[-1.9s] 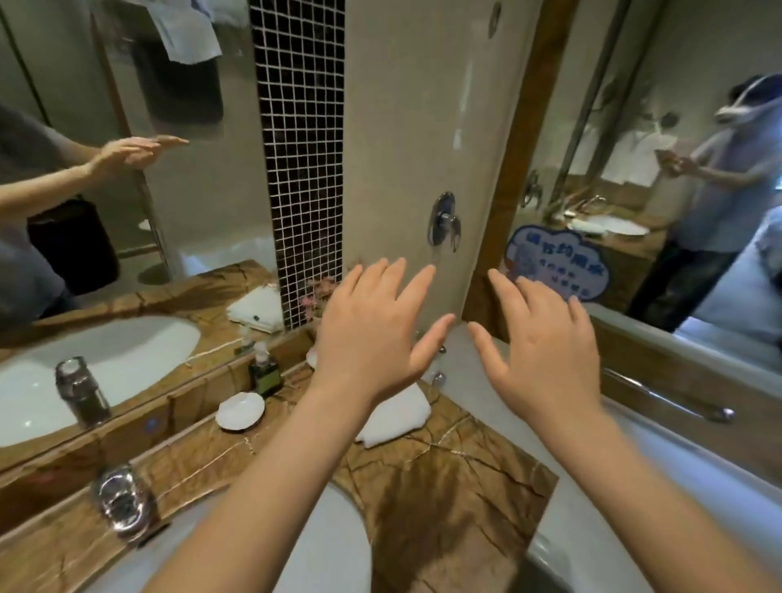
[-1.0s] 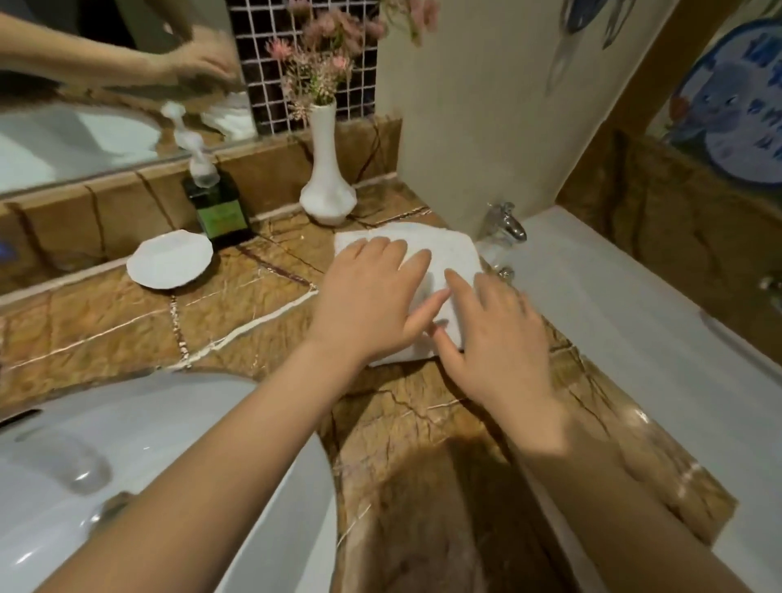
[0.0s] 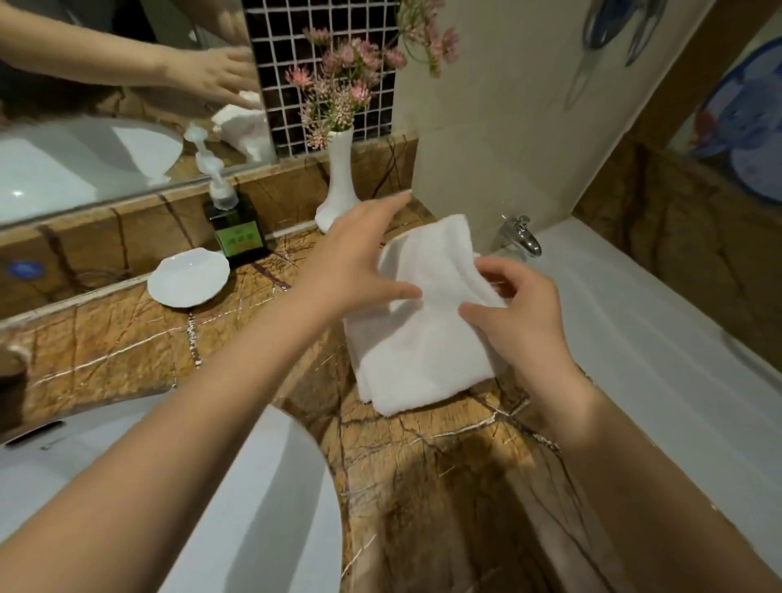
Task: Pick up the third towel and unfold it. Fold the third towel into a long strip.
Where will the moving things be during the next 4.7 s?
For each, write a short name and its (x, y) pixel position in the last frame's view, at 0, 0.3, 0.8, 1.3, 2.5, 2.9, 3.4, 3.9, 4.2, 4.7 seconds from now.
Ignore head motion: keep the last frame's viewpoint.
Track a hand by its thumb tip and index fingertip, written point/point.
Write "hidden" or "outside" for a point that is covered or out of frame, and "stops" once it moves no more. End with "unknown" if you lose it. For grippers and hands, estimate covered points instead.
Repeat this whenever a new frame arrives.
white hand towel: (425, 320) (427, 334) (439, 248) (318, 321) outside outside outside outside outside outside
left hand: (426, 292)/(409, 194) (431, 281)/(419, 265) (418, 158)/(435, 130) (144, 178)/(162, 186) outside outside unknown
right hand: (464, 306)/(467, 261) (462, 306)/(466, 274) (462, 364)/(458, 322) (464, 234)/(460, 228) (437, 573)/outside outside outside outside outside outside

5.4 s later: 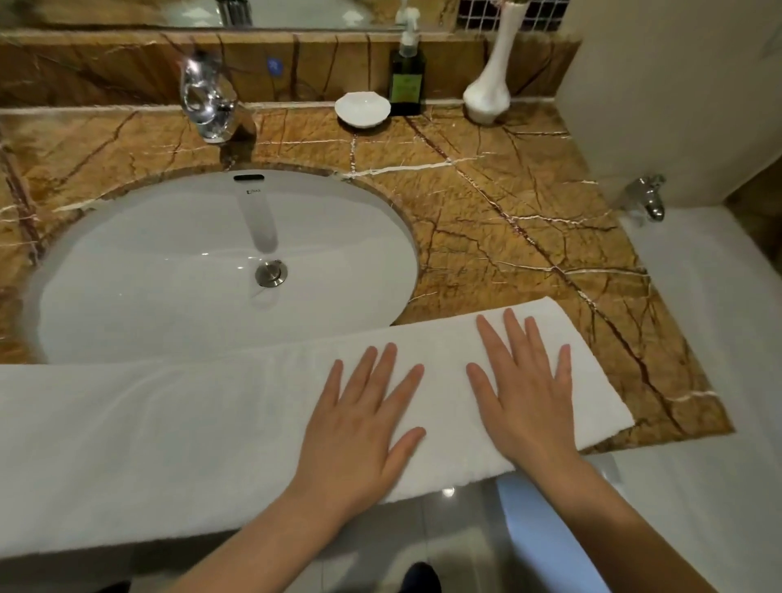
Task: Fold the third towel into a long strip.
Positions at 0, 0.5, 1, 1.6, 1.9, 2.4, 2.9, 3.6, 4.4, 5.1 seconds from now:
white hand towel: (257, 440) (343, 433) (338, 438) (342, 436) (344, 436) (349, 433) (345, 430) (341, 432) (349, 420) (334, 428)
left hand: (415, 419)/(409, 370) (427, 345)/(434, 321) (461, 349)/(462, 345) (481, 356)/(481, 342) (478, 352)/(495, 339) (475, 344)/(501, 344) (474, 343)/(498, 329) (482, 340)/(503, 324) (485, 327)/(508, 306) (486, 320)/(511, 305)
right hand: (477, 362)/(483, 315) (499, 326)/(481, 301) (517, 343)/(527, 342) (522, 372)/(531, 364) (543, 346)/(554, 337) (553, 318)/(572, 320) (511, 414)/(507, 400) (505, 432)/(510, 432) (587, 373)/(580, 372) (380, 448)/(395, 438)

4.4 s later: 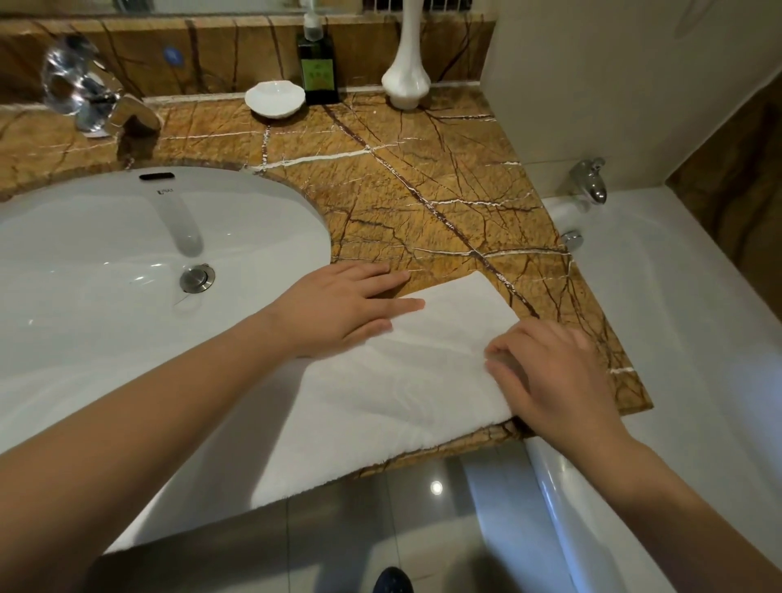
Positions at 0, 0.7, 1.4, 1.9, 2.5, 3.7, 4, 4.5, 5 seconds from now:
white hand towel: (257, 428) (240, 433) (235, 413) (240, 417) (242, 405) (212, 421) (232, 430) (224, 433) (247, 423)
left hand: (391, 317)/(419, 294) (391, 310)/(421, 293) (386, 333)/(391, 297) (402, 355)/(404, 321) (258, 313)/(238, 336) (231, 317)/(233, 346) (226, 337)/(223, 346) (226, 319)/(223, 349) (226, 349)/(221, 347)
right hand: (494, 358)/(491, 358) (276, 456)/(289, 445) (424, 322)/(425, 278) (465, 327)/(469, 279) (157, 472)/(171, 446) (122, 477)/(134, 482) (273, 435)/(276, 411) (291, 440)/(294, 454) (381, 361)/(395, 308)

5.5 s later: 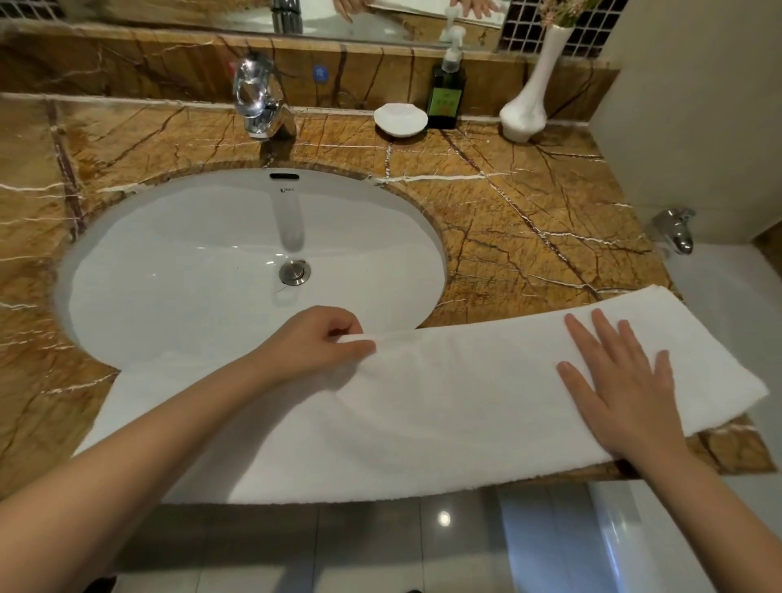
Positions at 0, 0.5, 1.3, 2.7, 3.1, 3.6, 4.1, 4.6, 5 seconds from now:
white hand towel: (434, 410) (440, 405) (419, 412) (375, 418) (353, 415) (364, 422) (336, 422) stops
left hand: (373, 344)/(354, 356) (340, 348)/(319, 333) (197, 349)/(198, 348) (119, 357)/(126, 338) (64, 340)/(75, 324) (183, 420)/(195, 374) (225, 413)/(229, 360) (276, 408)/(278, 361) (280, 409)/(278, 373)
right hand: (568, 361)/(572, 316) (518, 357)/(528, 316) (215, 507)/(217, 444) (60, 469)/(72, 453) (181, 399)/(163, 382) (209, 406)/(244, 373) (391, 389)/(401, 338) (510, 379)/(522, 333) (428, 393)/(441, 342)

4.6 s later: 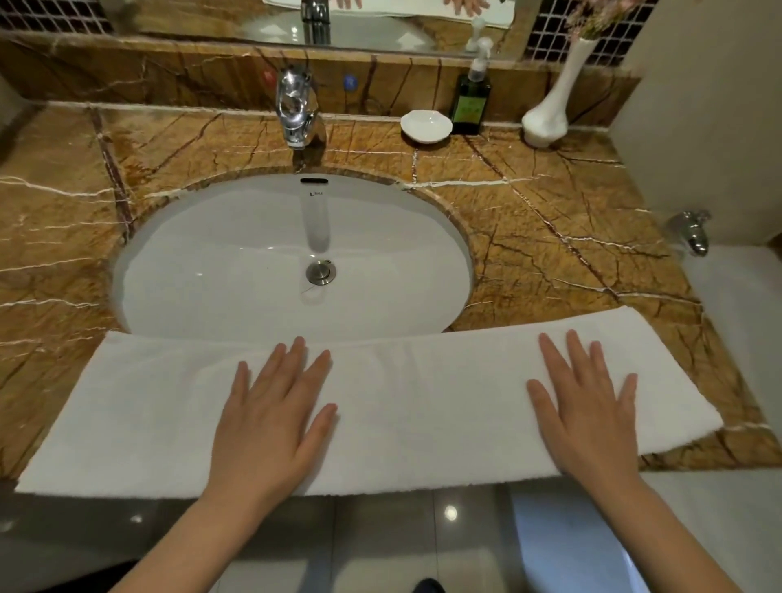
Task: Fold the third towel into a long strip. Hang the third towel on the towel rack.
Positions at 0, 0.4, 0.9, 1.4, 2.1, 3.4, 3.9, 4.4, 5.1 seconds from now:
white hand towel: (379, 413) (374, 416) (374, 416) (343, 412) (330, 380) hidden hidden hidden hidden
left hand: (326, 401)/(322, 358) (327, 402)/(320, 369) (263, 465)/(268, 499) (316, 462)/(330, 478) (305, 442)/(257, 436) unknown
right hand: (539, 377)/(549, 334) (464, 389)/(473, 342) (334, 332)/(324, 312) (329, 361)/(350, 357) (309, 314)/(319, 273) unknown

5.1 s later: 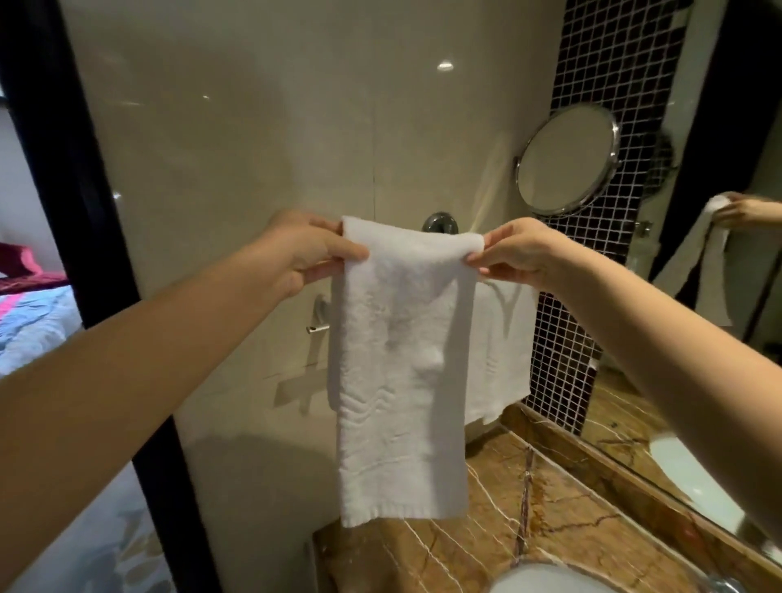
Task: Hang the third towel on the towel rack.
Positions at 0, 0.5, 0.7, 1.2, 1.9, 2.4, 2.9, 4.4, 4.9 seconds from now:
white hand towel: (403, 369) (417, 263) (415, 225) (402, 217) (392, 301) (387, 347) (390, 370) (398, 381) (395, 380)
left hand: (367, 258)/(364, 234) (373, 147)/(365, 125) (371, 105)/(363, 81) (360, 118)/(355, 97) (348, 219)/(345, 202) (342, 280)/(325, 266) (352, 309)/(339, 299) (365, 360)/(351, 352) (363, 349)/(361, 360)
right hand: (463, 266)/(466, 258) (458, 150)/(454, 147) (453, 118)/(447, 112) (439, 124)/(442, 117) (420, 211)/(421, 209) (413, 264)/(414, 266) (417, 296)/(422, 298) (428, 333)/(429, 328) (420, 332)/(416, 326)

